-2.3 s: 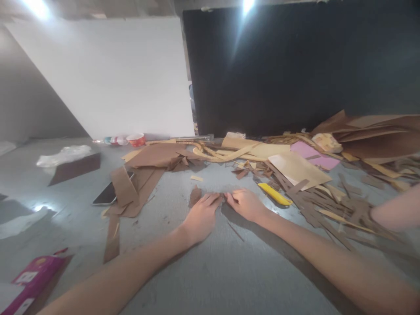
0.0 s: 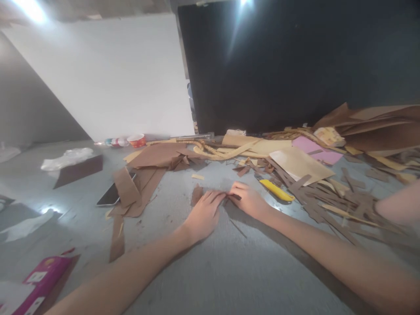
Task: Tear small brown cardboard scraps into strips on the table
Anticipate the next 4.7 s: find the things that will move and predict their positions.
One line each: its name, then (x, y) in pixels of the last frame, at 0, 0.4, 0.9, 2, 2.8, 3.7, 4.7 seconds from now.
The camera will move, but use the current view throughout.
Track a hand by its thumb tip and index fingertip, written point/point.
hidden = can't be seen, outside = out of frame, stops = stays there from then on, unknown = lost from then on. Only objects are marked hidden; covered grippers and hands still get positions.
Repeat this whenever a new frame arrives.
right hand: (228, 195)/(227, 200) (233, 198)/(231, 205) (233, 198)/(230, 203) (239, 183)/(237, 184) (230, 195)/(226, 193) (227, 196)/(231, 201) (231, 196)/(231, 200)

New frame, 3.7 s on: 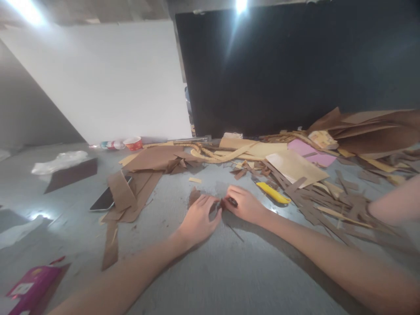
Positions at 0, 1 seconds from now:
left hand: (218, 210)/(220, 207) (215, 206)/(223, 198)

